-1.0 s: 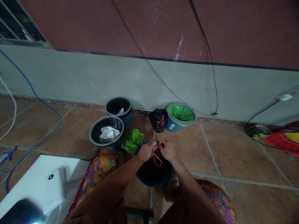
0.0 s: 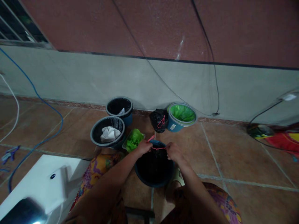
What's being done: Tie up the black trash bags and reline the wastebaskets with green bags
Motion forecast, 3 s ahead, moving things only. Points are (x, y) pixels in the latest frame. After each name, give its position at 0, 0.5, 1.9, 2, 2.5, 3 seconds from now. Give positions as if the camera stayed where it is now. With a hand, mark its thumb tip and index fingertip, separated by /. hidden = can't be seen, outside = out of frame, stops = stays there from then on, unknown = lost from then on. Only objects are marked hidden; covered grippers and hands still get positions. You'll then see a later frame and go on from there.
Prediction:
left hand: (152, 146)/(152, 150) (163, 153)/(161, 151) (158, 150)/(157, 148) (157, 150)/(157, 149) stops

